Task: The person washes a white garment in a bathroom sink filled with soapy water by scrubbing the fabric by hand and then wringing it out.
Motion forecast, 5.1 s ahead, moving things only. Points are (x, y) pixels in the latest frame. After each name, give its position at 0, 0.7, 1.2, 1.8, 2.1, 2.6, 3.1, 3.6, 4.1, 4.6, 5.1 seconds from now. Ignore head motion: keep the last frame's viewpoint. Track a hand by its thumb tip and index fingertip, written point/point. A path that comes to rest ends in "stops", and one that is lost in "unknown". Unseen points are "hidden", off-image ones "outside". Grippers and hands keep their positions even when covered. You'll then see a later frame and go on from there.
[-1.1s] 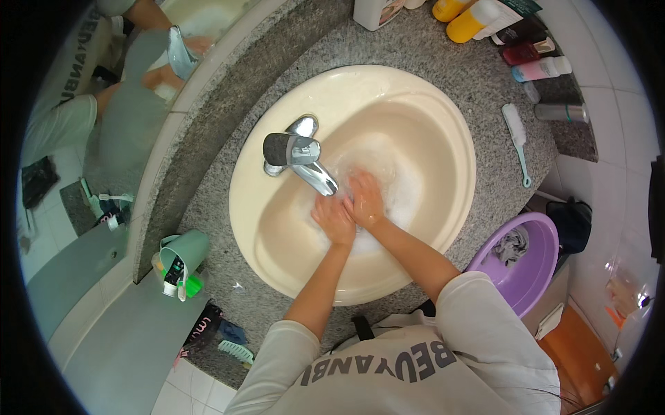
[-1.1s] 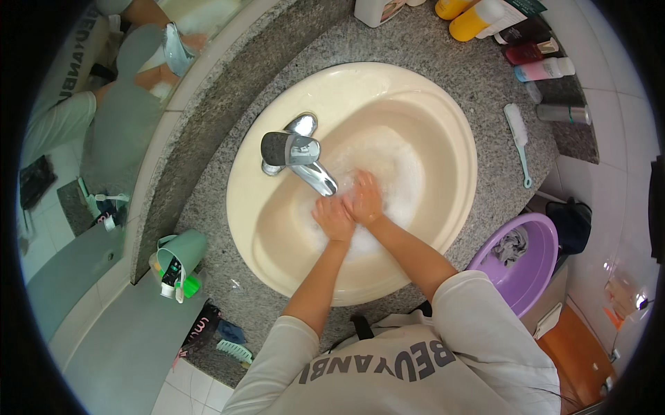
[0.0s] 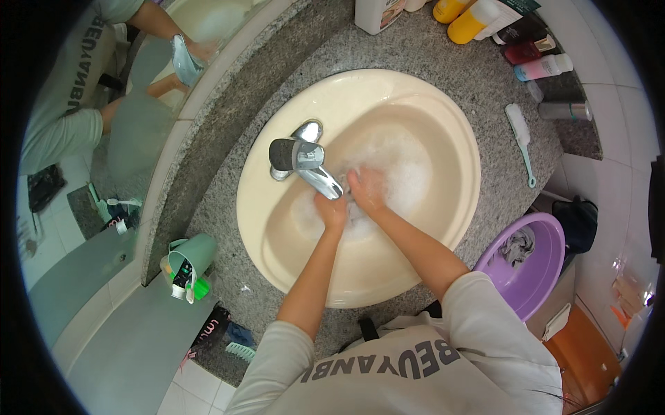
white garment: (351, 199) (352, 206) (337, 211) (309, 278) (385, 227) (352, 292) (323, 307) (350, 259) (365, 282) (317, 264) (339, 294)
chrome faucet handle: (296, 155) (296, 155) (296, 155) (296, 155) (296, 155) (296, 155) (296, 155) (296, 155) (296, 155) (279, 158) (290, 232)
left hand: (332, 187)/(328, 180) (335, 192)/(331, 189) (265, 247)/(264, 241) (370, 218)/(337, 183) (339, 210)/(329, 197) (322, 285)/(304, 272) (364, 292)/(300, 244) (329, 267)/(295, 242) (384, 304)/(323, 247) (323, 280)/(301, 260) (298, 311)/(296, 305)
right hand: (347, 179)/(348, 182) (338, 183)/(342, 177) (423, 159)/(424, 164) outside unknown

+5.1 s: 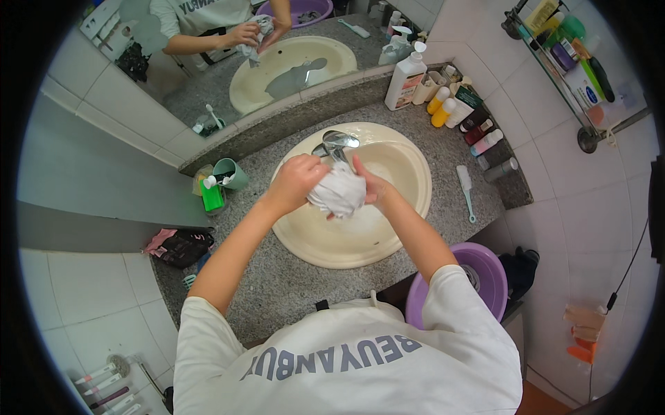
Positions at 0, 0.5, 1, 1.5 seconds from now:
white garment: (338, 191) (331, 186) (332, 162) (319, 172)
left hand: (316, 184)/(324, 168) (314, 185)/(315, 177) (321, 181)/(322, 157) (302, 147)/(329, 150)
right hand: (342, 167)/(324, 169) (336, 205)/(333, 185) (349, 168)/(348, 151) (304, 195)/(319, 154)

